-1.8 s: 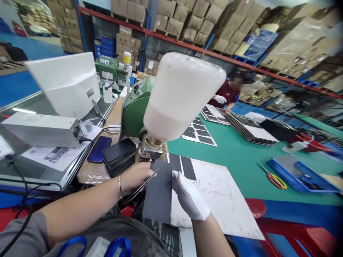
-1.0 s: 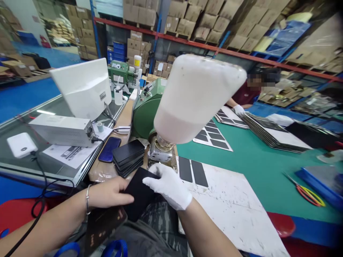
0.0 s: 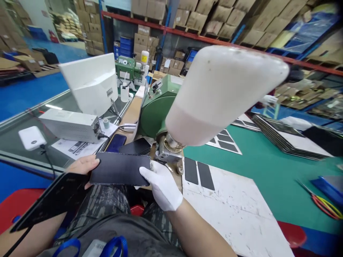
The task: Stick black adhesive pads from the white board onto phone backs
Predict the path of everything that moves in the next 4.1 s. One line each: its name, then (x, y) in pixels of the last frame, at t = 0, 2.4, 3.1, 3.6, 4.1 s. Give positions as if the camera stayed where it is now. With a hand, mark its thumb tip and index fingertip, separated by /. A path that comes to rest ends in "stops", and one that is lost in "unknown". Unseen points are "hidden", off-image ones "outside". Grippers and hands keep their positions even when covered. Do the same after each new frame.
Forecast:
black rectangular panel: (121, 169) (226, 185) stops
black rectangular panel: hidden (155, 215) (175, 201) (190, 183) (119, 169)
black rectangular panel: (53, 200) (147, 223) (123, 220) (149, 208) (64, 219)
left hand: (101, 163)/(99, 174) (156, 203)/(155, 196) (150, 191)/(150, 200) (175, 186)/(174, 183) (103, 177)/(98, 194)
right hand: (140, 168)/(134, 164) (161, 208)/(150, 203) (190, 199)/(181, 196) (203, 183)/(201, 185) (135, 172)/(130, 170)

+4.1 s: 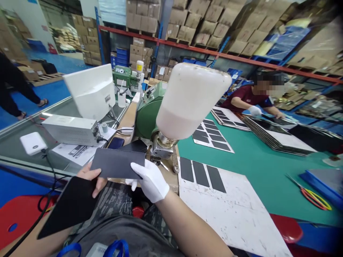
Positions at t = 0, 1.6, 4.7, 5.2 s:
black rectangular panel: (118, 163) (125, 171) (118, 161) (151, 181)
black rectangular panel: (71, 206) hidden hidden (104, 212)
right hand: (131, 164)/(127, 163) (139, 170)/(134, 170) (134, 161)/(130, 155) (168, 182)/(166, 173)

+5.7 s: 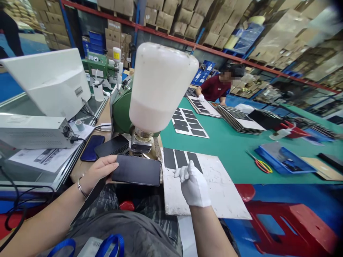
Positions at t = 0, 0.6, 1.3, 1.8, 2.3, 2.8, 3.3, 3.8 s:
black rectangular panel: (137, 170) (142, 164) (114, 189) (156, 180) (104, 178) (144, 187) (135, 191) (138, 189)
black rectangular panel: (92, 198) (102, 188) (64, 224) (105, 178) (26, 191) (13, 215) outside outside
left hand: (121, 164)/(128, 163) (124, 159)/(129, 157) (102, 181)/(114, 181) (132, 161)/(145, 156) (68, 156)/(90, 153) (66, 174)/(79, 173) (39, 186)/(54, 181) (48, 185)/(62, 181)
right hand: (190, 161)/(185, 177) (169, 167)/(158, 161) (119, 185)/(122, 164) (151, 166)/(149, 161) (96, 162)/(98, 156) (130, 183)/(128, 168) (116, 187)/(117, 174) (121, 184)/(121, 171)

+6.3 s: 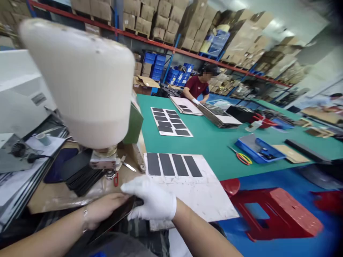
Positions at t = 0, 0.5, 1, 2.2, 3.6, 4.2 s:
black rectangular panel: (115, 216) (124, 190) (111, 180) (79, 209) (34, 199) (111, 210)
left hand: (128, 198)/(130, 206) (100, 193)/(107, 203) (86, 186)/(89, 188) (76, 182)/(85, 175) outside/(12, 203) (94, 178)/(102, 189)
right hand: (132, 211)/(128, 189) (133, 187)/(128, 185) unknown

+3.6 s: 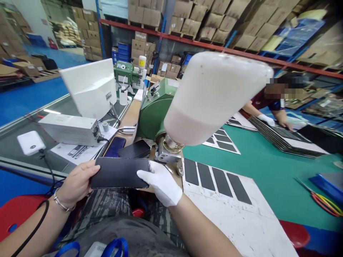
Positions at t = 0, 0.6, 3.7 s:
black rectangular panel: (120, 173) (167, 203) (197, 193)
left hand: (103, 167)/(109, 171) (161, 170)/(165, 182) (135, 184)/(142, 168)
right hand: (137, 171)/(134, 168) (169, 198)/(167, 192) (210, 194)/(204, 186)

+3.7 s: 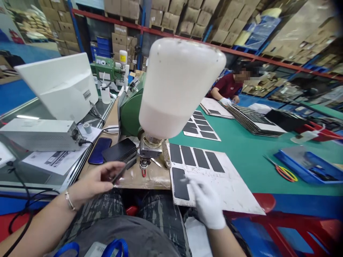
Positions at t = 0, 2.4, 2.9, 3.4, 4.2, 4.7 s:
black rectangular panel: (122, 170) (158, 191) (107, 191) (159, 181) (105, 180) (162, 189)
black rectangular panel: hidden (136, 192) (66, 229) (120, 205) (47, 225) (117, 186)
left hand: (116, 183)/(125, 166) (159, 174)/(159, 175) (107, 173)/(111, 172) (144, 185)/(141, 188) (87, 174)/(97, 177) (146, 162)/(155, 170)

